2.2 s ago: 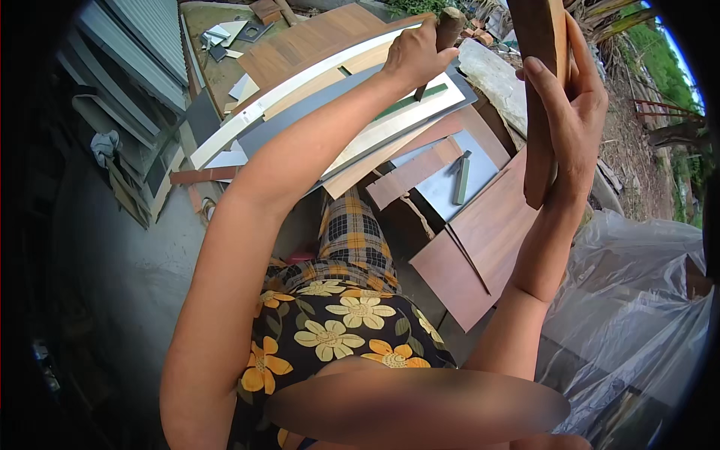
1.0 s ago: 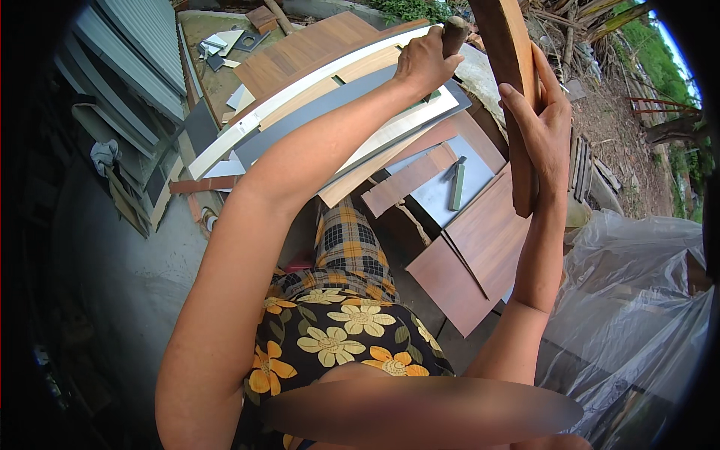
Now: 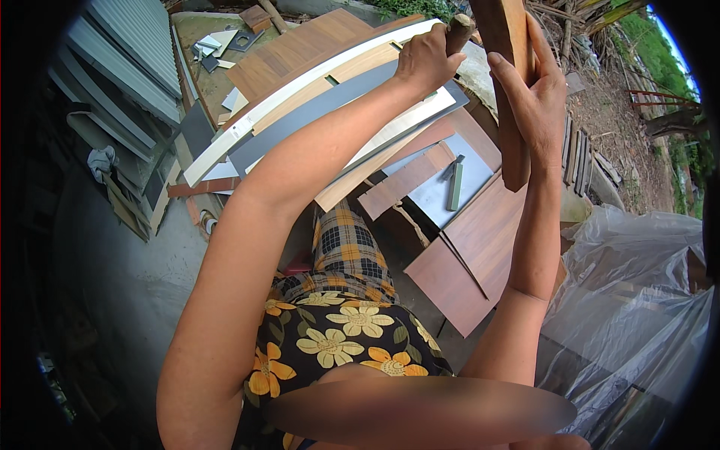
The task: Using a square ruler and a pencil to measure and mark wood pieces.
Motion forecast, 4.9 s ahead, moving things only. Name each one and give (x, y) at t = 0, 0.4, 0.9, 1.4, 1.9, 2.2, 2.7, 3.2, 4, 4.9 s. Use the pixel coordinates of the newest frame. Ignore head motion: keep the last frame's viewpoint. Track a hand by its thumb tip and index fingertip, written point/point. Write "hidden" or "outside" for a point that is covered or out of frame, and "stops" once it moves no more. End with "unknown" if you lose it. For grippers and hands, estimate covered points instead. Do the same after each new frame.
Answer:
chisel with wooden handle: (456, 37) (460, 34) (463, 39) (419, 17) (221, 121) (207, 163) (287, 185) (426, 179) (455, 173) (378, 206)
thick brown wooden block: (510, 56) (508, 65) (522, 69) (506, 75) (520, 228) (515, 239) (513, 252) stops
long cream strip with green edge: (425, 98) (425, 98) (425, 98) (425, 98) (425, 98) (425, 98) (425, 98) (330, 153) (316, 158) (323, 152)
left hand: (465, 59)/(444, 36) (470, 52)/(450, 30) (471, 57)/(451, 34) (445, 36)/(419, 25) (203, 105)/(214, 111) (183, 153)/(195, 153) (300, 197)/(302, 182) (276, 208)/(256, 178) (259, 219)/(256, 202) (258, 230)/(249, 202)
right hand: (490, 57)/(519, 19) (493, 75)/(520, 36) (499, 70)/(528, 35) (497, 86)/(523, 53) (514, 231)/(538, 224) (508, 243)/(531, 240) (358, 224)/(373, 154) (405, 199)/(410, 167) (437, 187)/(443, 164) (380, 223)/(385, 201)

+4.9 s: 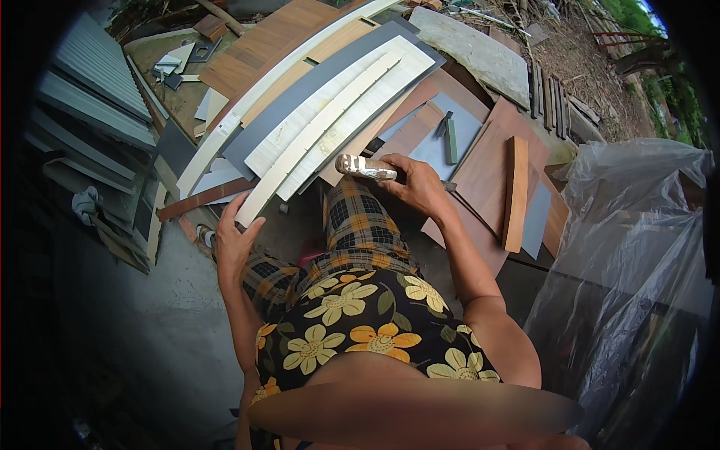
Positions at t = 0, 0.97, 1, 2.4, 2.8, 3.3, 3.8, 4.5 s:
chisel with wooden handle: (379, 171) (175, 263) (172, 264) (237, 222) (229, 229) (230, 231) (237, 230) (244, 228)
long cream strip with green edge: (314, 128) (311, 131) (311, 131) (314, 134) (307, 137) (310, 133) (310, 143) (316, 137)
try square with green handle: (449, 137) (447, 132) (449, 132) (311, 172) (367, 106) (408, 69) (398, 78) (310, 164)
left hand: (262, 221)/(247, 195) (163, 266)/(166, 240) (167, 256)/(167, 236) (255, 216)/(242, 212) (246, 222)/(231, 214) (248, 223)/(234, 215) (251, 224)/(237, 214) (260, 222)/(243, 214)
right hand: (385, 187)/(384, 165) (441, 141)/(455, 130) (445, 143)/(460, 133) (337, 175)/(329, 158) (385, 121)/(383, 104) (417, 82)/(413, 84) (405, 88)/(399, 93) (332, 177)/(324, 180)

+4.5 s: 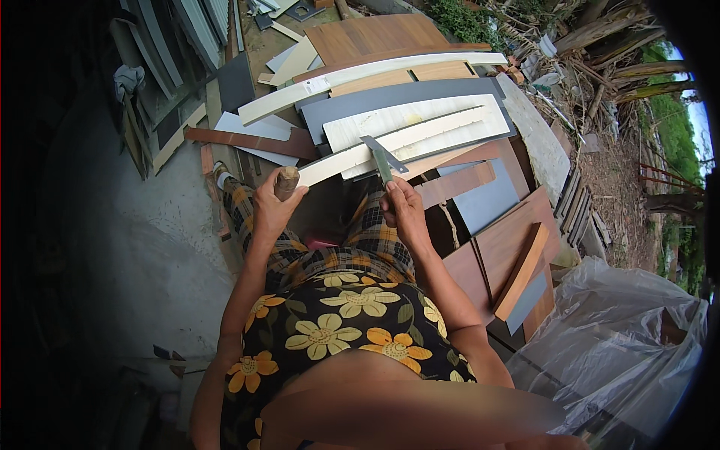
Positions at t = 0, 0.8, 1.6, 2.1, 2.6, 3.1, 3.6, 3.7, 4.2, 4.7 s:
chisel with wooden handle: (286, 184) (292, 185) (286, 191) (261, 191) (255, 187) (273, 163) (261, 166) (247, 162) (182, 193) (236, 154)
long cream strip with green edge: (390, 141) (390, 143) (391, 142) (375, 147) (375, 140) (388, 128) stops
try square with green handle: (381, 161) (345, 182) (388, 188) (436, 145) (509, 148) (503, 197) (499, 190) (499, 190) (500, 200) (500, 200)
left hand: (304, 187)/(291, 171) (309, 189)/(297, 170) (307, 196)/(301, 176) (284, 195)/(280, 177) (280, 189)/(279, 178) (294, 169)/(295, 163) (283, 167)/(279, 157) (268, 162)/(263, 153) (143, 171)/(160, 138) (217, 141)/(221, 110)
right hand: (393, 182)/(382, 181) (362, 201)/(351, 199) (400, 205)/(402, 179) (448, 167)/(446, 144) (501, 159)/(511, 147) (496, 205)/(509, 200) (495, 201)/(501, 197) (495, 202)/(501, 197) (509, 208)/(528, 201) (426, 179)/(434, 155)

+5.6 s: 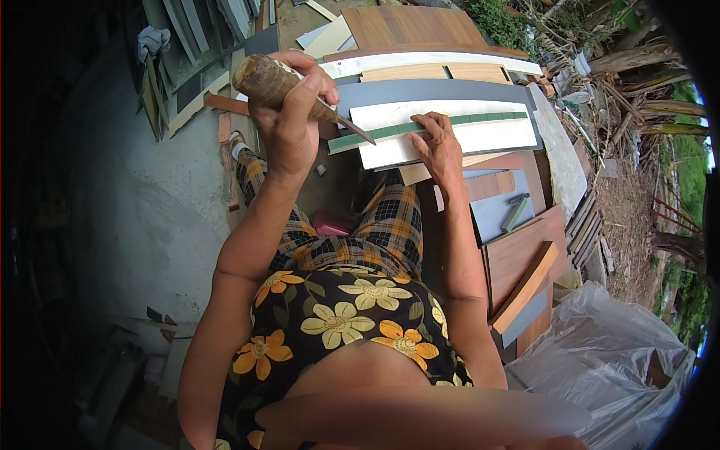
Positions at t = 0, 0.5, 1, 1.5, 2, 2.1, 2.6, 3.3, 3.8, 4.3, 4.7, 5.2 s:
chisel with wooden handle: (298, 96) (362, 78) (380, 78) (387, 72) (401, 63) (404, 60) (426, 67) (406, 59) (408, 58) (391, 57) (400, 51) (411, 62)
thick brown wooden block: (526, 288) (526, 288) (526, 288) (526, 288) (526, 288) (526, 288) (526, 288) (526, 288) (526, 288) (531, 277) stops
long cream strip with green edge: (426, 124) (430, 122) (430, 122) (430, 122) (431, 122) (432, 122) (433, 123) (441, 126) stops
left hand: (311, 81)/(307, 60) (385, 71)/(385, 64) (406, 76)/(407, 68) (412, 73)/(413, 65) (425, 69)/(427, 60) (426, 68)/(429, 60) (444, 76)/(444, 76) (431, 67)/(431, 65) (436, 66)/(436, 64) (421, 63)/(421, 60) (426, 58)/(425, 55) (436, 77)/(438, 74)

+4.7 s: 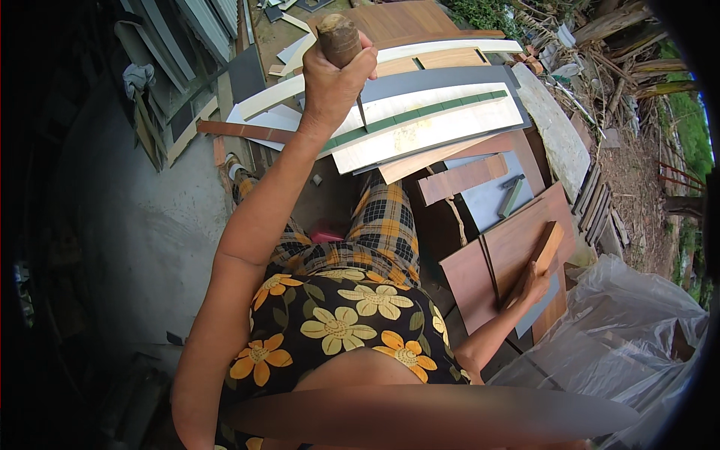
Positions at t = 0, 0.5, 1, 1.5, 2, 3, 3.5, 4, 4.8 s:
chisel with wooden handle: (343, 52) (354, 60) (357, 59) (358, 59) (362, 67) (355, 64) (413, 52) (398, 54) (396, 57)
thick brown wooden block: (538, 261) (540, 257) (480, 162) (423, 119) (424, 120) (425, 121) (426, 121) (506, 105) (489, 84)
left hand: (371, 52)/(369, 50) (382, 69)/(383, 66) (388, 67)/(386, 65) (386, 69)/(387, 64) (389, 77)/(390, 69) (378, 71)/(383, 62) (424, 70)/(422, 62) (412, 69)/(408, 60) (412, 74)/(402, 52)
right hand: (531, 264)/(549, 271) (527, 260)/(547, 264) (473, 188)/(498, 163) (424, 157)/(446, 117) (422, 158)/(446, 119) unknown

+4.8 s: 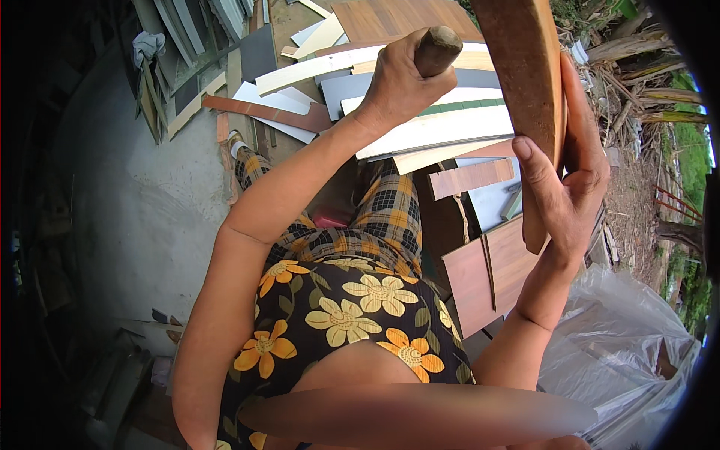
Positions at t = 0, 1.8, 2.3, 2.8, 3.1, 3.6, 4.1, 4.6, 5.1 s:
chisel with wooden handle: (434, 54) (309, 77) (354, 53) (374, 64) (366, 81) (366, 64) (301, 100) (290, 107) (344, 174)
thick brown wooden block: (532, 96) (457, 147) (456, 148) (494, 93) (371, 75) (452, 81) (535, 223) (527, 254) (529, 260)
left hand: (448, 73)/(441, 50) (338, 71)/(339, 65) (378, 64)/(380, 56) (395, 79)/(387, 70) (399, 81)/(391, 63) (389, 79)/(386, 65) (322, 85)/(320, 74) (294, 85)/(289, 71) (385, 159)/(381, 143)
right hand: (506, 142)/(549, 64) (447, 164)/(470, 139) (446, 165)/(470, 139) (482, 143)/(525, 83) (442, 161)/(464, 57) (474, 162)/(513, 80) (524, 226)/(542, 226) (515, 253)/(536, 260) (452, 195)/(475, 167)

